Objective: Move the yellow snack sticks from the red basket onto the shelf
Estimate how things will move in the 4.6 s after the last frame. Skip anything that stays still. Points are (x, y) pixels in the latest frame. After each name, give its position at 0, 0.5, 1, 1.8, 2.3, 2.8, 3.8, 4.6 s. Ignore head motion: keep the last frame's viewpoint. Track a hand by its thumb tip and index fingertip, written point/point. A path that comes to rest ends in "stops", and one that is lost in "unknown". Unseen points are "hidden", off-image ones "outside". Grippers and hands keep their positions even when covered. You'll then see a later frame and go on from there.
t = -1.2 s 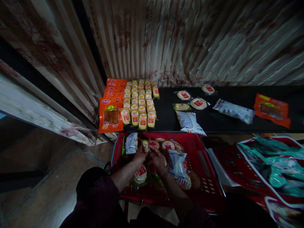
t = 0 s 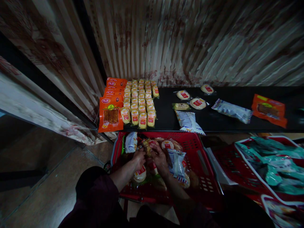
yellow snack stick pack with red label: (147, 148) (146, 146) (147, 146) (152, 146) (153, 147) (156, 148) (163, 147) (169, 124)
left hand: (147, 153)/(148, 148) (147, 154)/(147, 149) (149, 155)/(150, 148) (151, 153)/(149, 144) (153, 154)/(150, 145) (152, 155)/(151, 146) (159, 157)/(160, 144) (163, 136)/(166, 126)

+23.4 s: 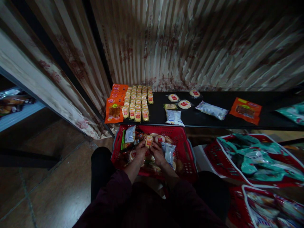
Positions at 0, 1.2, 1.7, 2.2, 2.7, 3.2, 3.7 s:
yellow snack stick pack with red label: (149, 142) (150, 142) (151, 142) (152, 140) (157, 122) (159, 112) (157, 106)
left hand: (149, 147)/(147, 142) (149, 146)/(148, 140) (151, 146)/(150, 140) (152, 143)/(151, 138) (155, 126)/(155, 124) (157, 116)/(158, 113) (155, 110)/(157, 109)
right hand: (150, 146)/(150, 142) (154, 141)/(153, 139) unknown

